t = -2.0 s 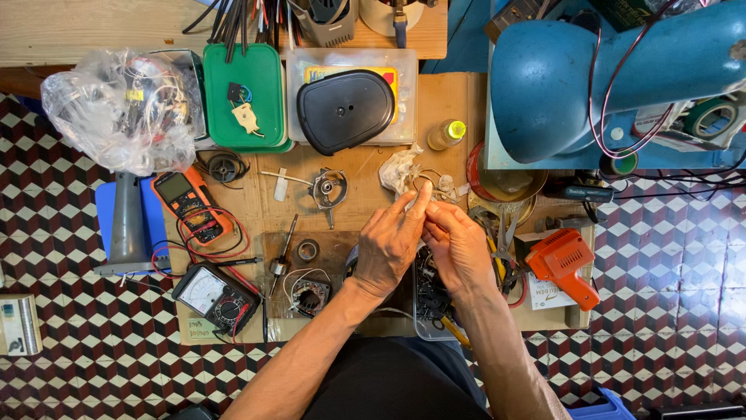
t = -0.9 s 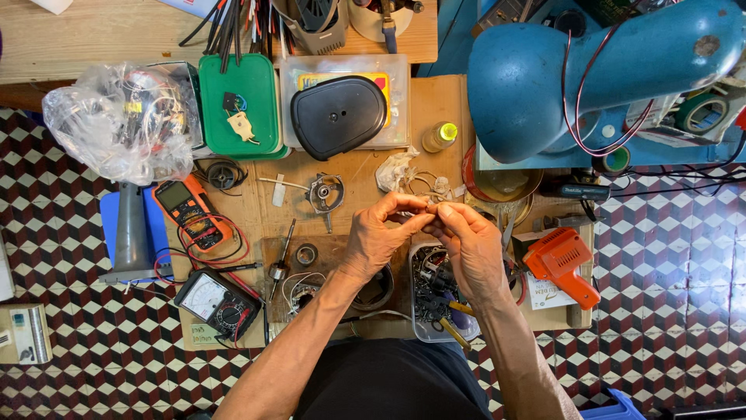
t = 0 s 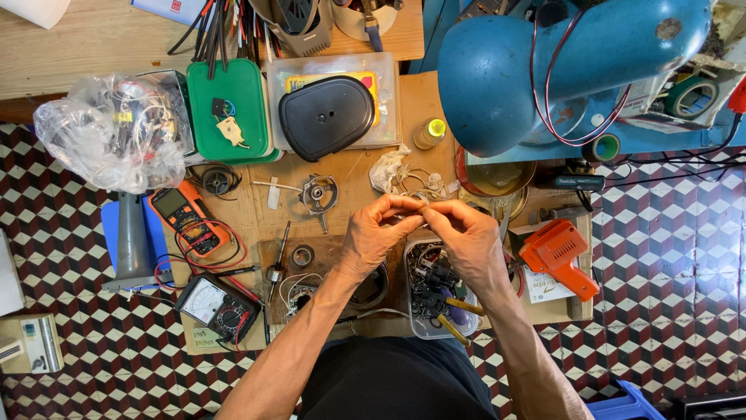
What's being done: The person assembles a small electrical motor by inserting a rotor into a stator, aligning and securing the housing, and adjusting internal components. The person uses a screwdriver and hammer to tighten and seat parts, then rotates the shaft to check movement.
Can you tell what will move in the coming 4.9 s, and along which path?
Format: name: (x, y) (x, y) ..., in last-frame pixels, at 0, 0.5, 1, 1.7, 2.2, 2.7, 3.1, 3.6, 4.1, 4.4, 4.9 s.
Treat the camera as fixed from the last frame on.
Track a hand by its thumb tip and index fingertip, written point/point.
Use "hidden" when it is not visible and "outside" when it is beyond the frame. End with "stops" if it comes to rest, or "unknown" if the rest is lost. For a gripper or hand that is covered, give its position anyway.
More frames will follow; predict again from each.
metal rotor with shaft: (275, 274) (275, 274) (275, 274) (275, 274) (275, 274) (275, 274) (275, 274) (275, 274) (282, 257) (270, 273) (323, 297)
tiny washer: (423, 207) (426, 206) (431, 207) (428, 208) (428, 210) (426, 213) (420, 220) hidden hidden hidden (404, 237)
left hand: (418, 219)/(419, 206) (422, 222)/(422, 207) (423, 223)/(422, 208) (421, 223)/(422, 208) (419, 227)/(424, 211) (422, 227)/(420, 214) (417, 230)/(409, 218) (299, 263)/(279, 248) (294, 258)/(279, 250) (286, 282)/(270, 263) (340, 310)/(322, 278)
right hand: (431, 216)/(427, 212) (434, 212)/(431, 202) (446, 207)/(438, 198) (438, 213)/(436, 202) (436, 216)/(433, 204) (434, 217)/(429, 211) (426, 220)/(424, 216) (408, 240)/(407, 241) (419, 252)/(417, 248) (411, 246)/(411, 242) (414, 235)/(414, 228)

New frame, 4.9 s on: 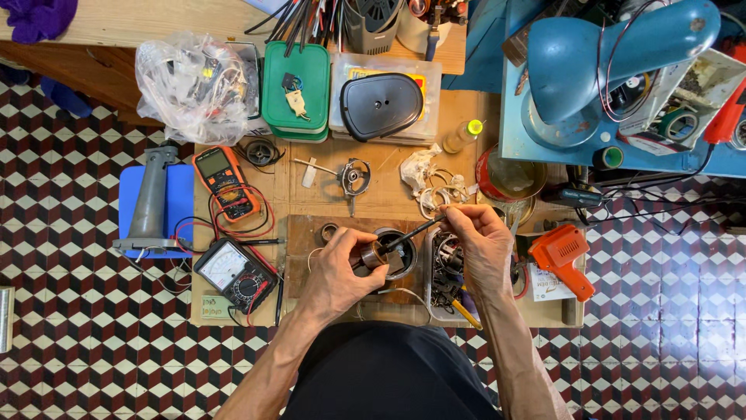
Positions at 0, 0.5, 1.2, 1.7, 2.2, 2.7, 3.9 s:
metal rotor with shaft: (372, 255) (374, 251) (379, 243) (405, 241) (413, 235) (409, 235) (412, 214)
left hand: (385, 269)/(369, 242) (388, 265)/(372, 238) (390, 260)/(379, 231) (420, 257)/(402, 228) (421, 253)/(407, 227) (421, 254)/(406, 227) (342, 202)/(343, 204)
right hand: (454, 211)/(453, 208) (457, 219)/(457, 197) (452, 223)/(444, 218) (428, 232)/(422, 232) (439, 233)/(432, 228) (426, 238)/(421, 228) (404, 225)/(421, 211)

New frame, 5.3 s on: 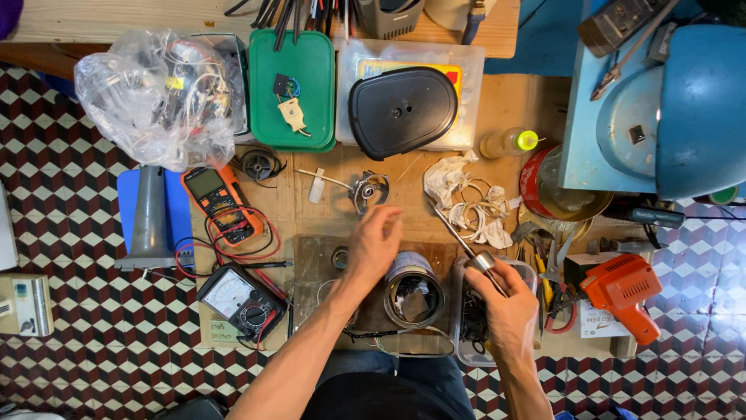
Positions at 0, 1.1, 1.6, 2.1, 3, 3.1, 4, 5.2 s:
metal rotor with shaft: (481, 264) (513, 277) (494, 295) (493, 316) (511, 310) (507, 307) (529, 299) (438, 215)
crumpled white tissue: (444, 178) (492, 252) (493, 270) (486, 291) (477, 282) (485, 279) (474, 214) (486, 232)
left hand: (397, 218)/(396, 202) (466, 244)/(485, 246) (477, 273)/(485, 263) (471, 286)/(472, 280) (460, 257)/(465, 252) (464, 262)/(474, 253) (444, 212)/(450, 196) (453, 234)/(428, 194)
right hand: (472, 272)/(484, 259) (507, 296)/(501, 272) (511, 299)/(480, 294) (518, 311)/(470, 321) (511, 325)/(495, 311) (494, 325)/(515, 302) (512, 316)/(540, 300) (493, 180)/(534, 147)

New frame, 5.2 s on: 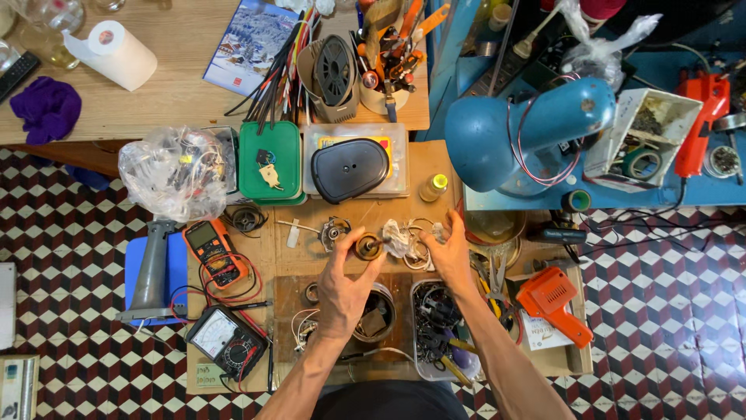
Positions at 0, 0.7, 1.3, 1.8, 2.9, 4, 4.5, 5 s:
metal rotor with shaft: (368, 247) (350, 243) (393, 258) (400, 264) (398, 267) (322, 293) (350, 276) (413, 298)
metal motor end housing: (335, 232) (335, 232) (335, 232) (335, 232) (335, 232) (335, 232) (335, 232) (342, 252)
small oil bottle with yellow-green cap: (434, 189) (443, 228) (461, 287) (459, 292) (457, 297) (409, 213) stops
left hand: (381, 260)/(360, 234) (366, 252)/(337, 218) (409, 265)/(397, 236) (412, 272)/(402, 243) (412, 273)/(395, 242) (331, 293)/(313, 282) (351, 277)/(345, 263) (338, 261)/(321, 245)
right hand: (420, 233)/(448, 210) (427, 245)/(442, 224) (455, 316)/(477, 265) (453, 319)/(477, 268) (449, 321)/(468, 273) (421, 263)/(434, 247) (353, 291)/(365, 264) (411, 306)/(421, 294)

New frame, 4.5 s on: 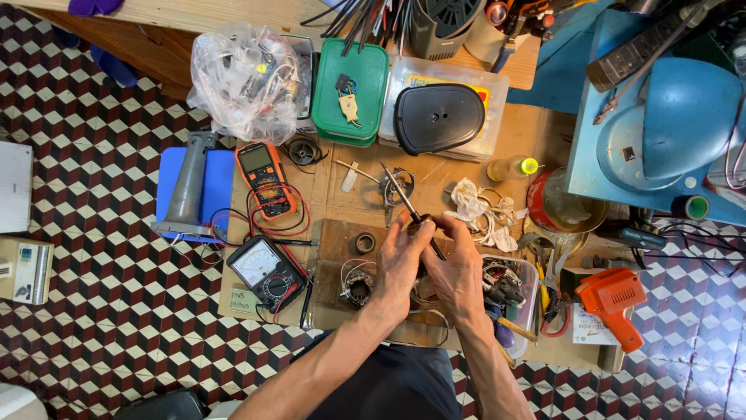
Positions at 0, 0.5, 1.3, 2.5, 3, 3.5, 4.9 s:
metal rotor with shaft: (422, 226) (477, 263) (473, 242) (468, 242) (461, 238) (466, 237) (451, 266)
metal motor end housing: (397, 186) (393, 191) (422, 196) (429, 207) (450, 218) (450, 230) (434, 264)
left hand: (428, 229)/(414, 210) (392, 204)/(374, 182) (408, 211)/(401, 193) (417, 217)/(408, 196) (437, 238)/(430, 209) (448, 251)/(440, 214) (419, 236)/(430, 245)
right hand: (423, 243)/(441, 218) (475, 272)/(485, 261) (470, 252)/(485, 235) (464, 253)/(483, 232) (462, 245)/(474, 243) (465, 253)/(481, 239) (491, 311)/(506, 296)

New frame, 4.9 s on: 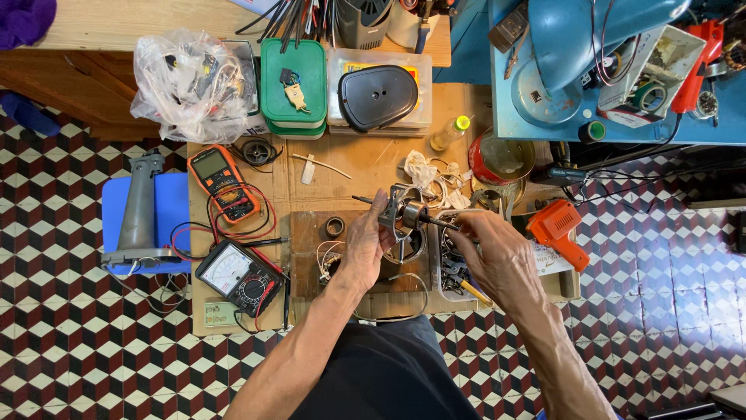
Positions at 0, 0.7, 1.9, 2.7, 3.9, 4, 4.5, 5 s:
metal rotor with shaft: (413, 215) (409, 220) (310, 248) (247, 264) (282, 245) (308, 237) (356, 220) (370, 219)
metal motor end housing: (399, 211) (394, 217) (304, 243) (244, 264) (265, 251) (289, 240) (338, 219) (351, 212)
stator with copper windings and wires: (333, 268) (333, 268) (333, 268) (333, 268) (361, 250) (372, 234) (380, 221) (379, 211)
crumpled white tissue: (420, 169) (420, 169) (420, 169) (407, 188) (385, 187) stops
left hand: (380, 199)/(390, 210) (377, 204)/(388, 217) (283, 243)/(294, 231) (218, 265)/(242, 249) (236, 248)/(260, 238) (259, 238)/(282, 232) (312, 215)/(333, 215) (327, 206)/(348, 209)
right hand: (454, 237)/(463, 222) (450, 225)/(453, 248) (425, 198)/(432, 172) (417, 189)/(423, 165) (354, 278)/(388, 215) (365, 264)/(399, 200) (374, 240)/(415, 186) (366, 240)/(411, 180)

